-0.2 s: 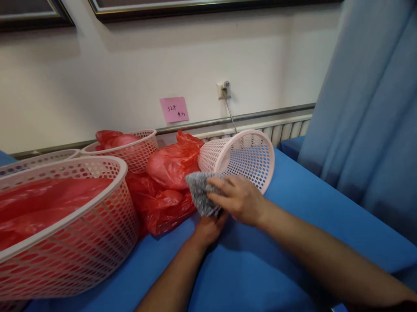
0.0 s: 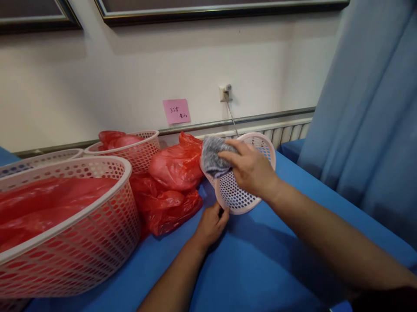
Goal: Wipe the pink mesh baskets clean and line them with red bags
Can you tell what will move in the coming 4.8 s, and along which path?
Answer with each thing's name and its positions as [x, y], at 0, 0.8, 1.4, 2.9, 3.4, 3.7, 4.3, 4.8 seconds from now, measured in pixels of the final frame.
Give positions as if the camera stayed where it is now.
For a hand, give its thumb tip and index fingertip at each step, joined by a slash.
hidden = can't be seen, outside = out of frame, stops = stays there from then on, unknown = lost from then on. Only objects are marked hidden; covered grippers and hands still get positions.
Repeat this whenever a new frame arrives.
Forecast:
pink mesh basket: [238, 171] [238, 169] [232, 171] [237, 171] [239, 169] [239, 171] [242, 172] [230, 160]
grey cleaning cloth: [215, 156] [272, 200] [249, 167] [264, 151] [238, 212] [256, 187] [294, 169] [236, 236]
left hand: [230, 208]/[232, 206] [228, 207]/[227, 213] [228, 209]/[230, 207] [230, 209]/[230, 210] [228, 208]/[230, 205] [228, 207]/[230, 210] [226, 206]/[228, 210] [218, 192]/[218, 197]
right hand: [235, 165]/[220, 157] [264, 198]/[263, 192] [248, 185]/[245, 165] [272, 160]/[268, 149] [242, 210]/[235, 202] [267, 196]/[260, 186] [299, 172]/[291, 171] [249, 242]/[242, 233]

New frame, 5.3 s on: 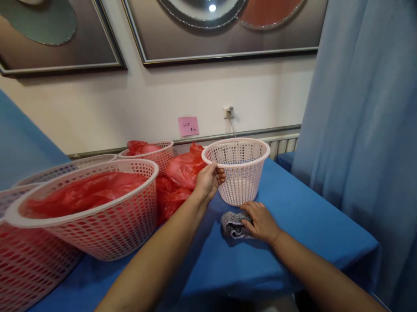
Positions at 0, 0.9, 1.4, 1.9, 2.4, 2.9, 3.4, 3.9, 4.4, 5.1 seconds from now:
grey cleaning cloth: [235, 225] [244, 233] stops
red plastic bag: [172, 201] [171, 206] [177, 185] [183, 181] [200, 192] [217, 227] [221, 224] [238, 251] [228, 247] [243, 259]
right hand: [240, 221]/[239, 212] [181, 212]/[179, 209] [193, 185]/[191, 169] [203, 203]/[193, 188] [226, 208]/[221, 200] [251, 219]/[247, 221] [290, 208]/[285, 208] [292, 221]/[286, 222] [302, 215]/[296, 217] [292, 193]/[291, 198]

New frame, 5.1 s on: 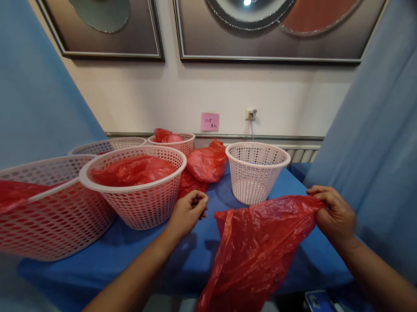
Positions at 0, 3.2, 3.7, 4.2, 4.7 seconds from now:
red plastic bag: [259, 247] hidden [257, 140] [256, 141] [252, 142]
right hand: [311, 200]/[310, 205] [285, 137]/[280, 122] [284, 134]/[280, 133] [284, 151]/[283, 151] [292, 159]/[288, 158]

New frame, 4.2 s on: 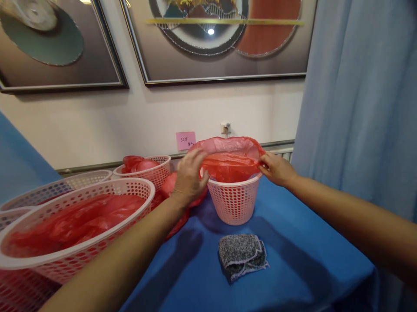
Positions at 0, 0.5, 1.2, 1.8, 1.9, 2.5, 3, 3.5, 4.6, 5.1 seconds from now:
left hand: [205, 170]/[205, 153] [221, 182]/[223, 182] [221, 199]/[226, 198] [223, 202]/[228, 196] [218, 198]/[226, 188] [216, 189]/[223, 184] [204, 190]/[208, 186] [222, 200]/[231, 188] [224, 194]/[226, 185] [217, 194]/[220, 176]
right hand: [260, 166]/[259, 166] [268, 173]/[265, 172] [252, 185]/[243, 175] [234, 189]/[229, 186] [238, 187]/[233, 187] [243, 188]/[238, 188] [240, 189]/[240, 189] [243, 187]/[242, 189] [237, 182]/[231, 178] [258, 183]/[249, 182]

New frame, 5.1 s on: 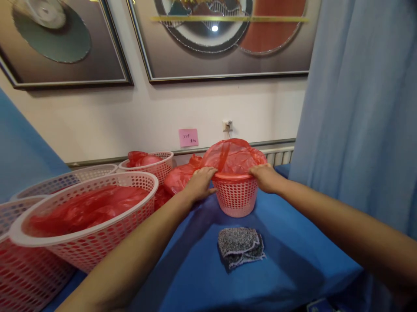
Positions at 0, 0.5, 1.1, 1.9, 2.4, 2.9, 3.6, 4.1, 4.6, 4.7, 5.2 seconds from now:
pink mesh basket: [236, 185] [236, 185] [237, 183] [238, 185] [239, 185] [239, 186] [238, 186] [237, 186] [237, 186] [238, 186] [244, 181]
red plastic bag: [235, 159] [236, 161] [236, 165] [239, 166] [239, 166] [240, 166] [237, 167] [235, 168] [236, 171] [236, 171] [245, 162]
left hand: [217, 189]/[220, 172] [216, 189]/[224, 174] [221, 187]/[225, 176] [219, 187]/[223, 172] [227, 175]/[219, 176] [219, 171]/[214, 176] [209, 177]/[211, 175] [200, 175]/[202, 177] [216, 190]/[213, 190] [213, 186]/[213, 186] [221, 187]/[218, 183]
right hand: [257, 179]/[248, 178] [232, 182]/[228, 179] [258, 175]/[250, 173] [239, 183]/[235, 180] [228, 188]/[238, 183] [231, 179]/[238, 184] [235, 182]/[242, 184] [236, 181]/[246, 184] [238, 183]/[248, 184] [240, 184]/[250, 184] [264, 171]/[257, 159]

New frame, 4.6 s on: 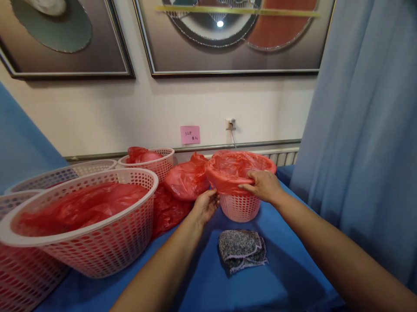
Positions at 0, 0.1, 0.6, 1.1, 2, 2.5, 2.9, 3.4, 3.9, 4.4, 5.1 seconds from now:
pink mesh basket: [240, 186] [241, 186] [247, 181] [237, 186] [234, 189] [233, 188] [233, 188] [233, 187] [235, 186] [233, 186] [230, 188]
red plastic bag: [239, 171] [240, 171] [249, 162] [236, 171] [233, 170] [233, 172] [232, 173] [233, 174] [234, 174] [232, 171] [230, 175]
left hand: [217, 189]/[215, 189] [215, 185]/[215, 185] [223, 186]/[221, 182] [222, 184]/[220, 185] [203, 179]/[205, 176] [202, 188]/[200, 187] [201, 179]/[209, 177] [217, 197]/[212, 199] [207, 188]/[212, 175] [210, 186]/[204, 171] [204, 190]/[200, 190]
right hand: [241, 184]/[251, 184] [243, 184]/[254, 185] [269, 171]/[261, 159] [262, 181]/[253, 178] [246, 186]/[240, 184] [247, 187]/[240, 183] [244, 188]/[235, 177] [240, 191]/[235, 182] [263, 177]/[255, 174] [243, 189]/[239, 188] [250, 191]/[250, 192]

